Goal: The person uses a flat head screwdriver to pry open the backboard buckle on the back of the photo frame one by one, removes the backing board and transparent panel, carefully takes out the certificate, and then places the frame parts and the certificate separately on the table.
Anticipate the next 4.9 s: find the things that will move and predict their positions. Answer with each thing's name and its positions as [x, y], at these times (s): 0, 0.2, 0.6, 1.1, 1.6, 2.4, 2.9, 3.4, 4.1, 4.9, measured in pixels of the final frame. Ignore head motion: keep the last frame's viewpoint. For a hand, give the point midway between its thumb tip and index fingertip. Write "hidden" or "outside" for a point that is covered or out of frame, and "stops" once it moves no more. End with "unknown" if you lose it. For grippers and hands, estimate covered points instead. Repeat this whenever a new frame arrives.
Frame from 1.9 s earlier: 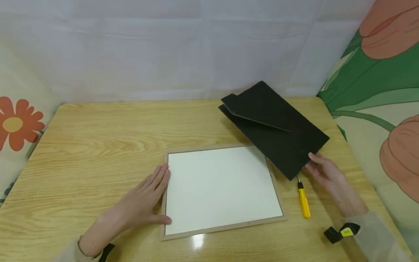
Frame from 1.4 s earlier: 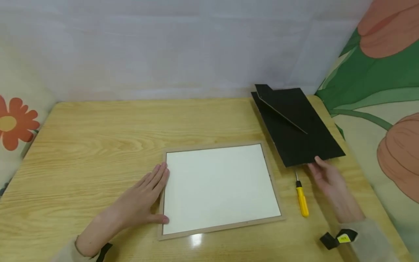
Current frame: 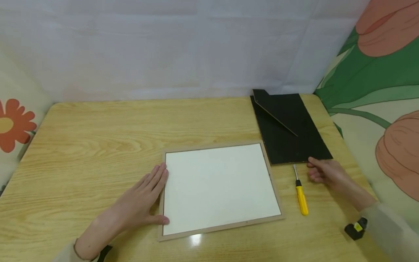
paper certificate: [220, 187] [220, 187] [220, 187] [220, 187] [220, 187] [220, 187] [220, 187] [220, 186] [220, 184] [226, 177]
right hand: [292, 161] [292, 162] [291, 163] [272, 165] [228, 194] [157, 207] [157, 207] [157, 212] [156, 201] [160, 177]

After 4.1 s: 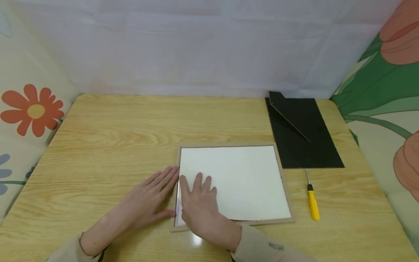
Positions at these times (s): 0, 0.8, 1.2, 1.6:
paper certificate: [232, 182] [239, 174] [222, 178] hidden
right hand: [171, 193] [178, 170] [184, 160] unknown

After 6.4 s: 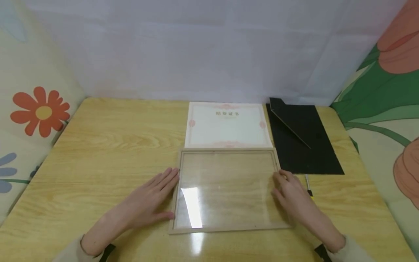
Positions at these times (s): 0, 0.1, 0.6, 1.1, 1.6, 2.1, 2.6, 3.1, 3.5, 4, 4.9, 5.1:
right hand: [259, 179] [257, 180] [253, 184] [253, 184] [253, 185] [247, 180] [190, 209] [181, 212] [179, 212] [180, 217] [182, 223] [182, 224]

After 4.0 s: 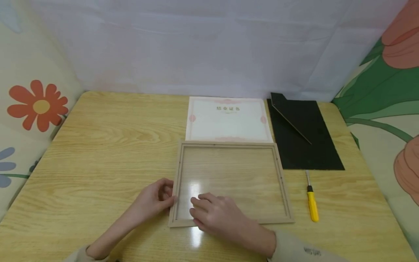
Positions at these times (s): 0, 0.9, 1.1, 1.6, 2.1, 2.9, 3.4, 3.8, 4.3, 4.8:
left hand: [165, 190] [162, 192] [162, 191] [165, 172] [166, 174] stops
right hand: [181, 212] [182, 219] [183, 220] [187, 216] [248, 215] [261, 221] [268, 220] [272, 193] [266, 193] [268, 191]

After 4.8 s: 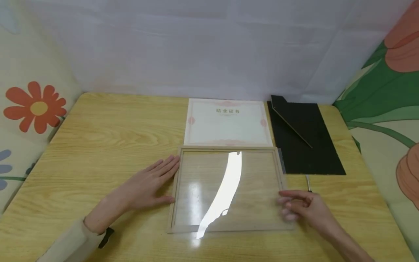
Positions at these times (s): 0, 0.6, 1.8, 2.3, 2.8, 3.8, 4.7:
transparent panel: [231, 190] [233, 193] [227, 137] [196, 125] [142, 121] [129, 121] [129, 121]
right hand: [268, 195] [271, 190] [258, 144] [224, 126] [182, 120] [164, 120] [163, 126]

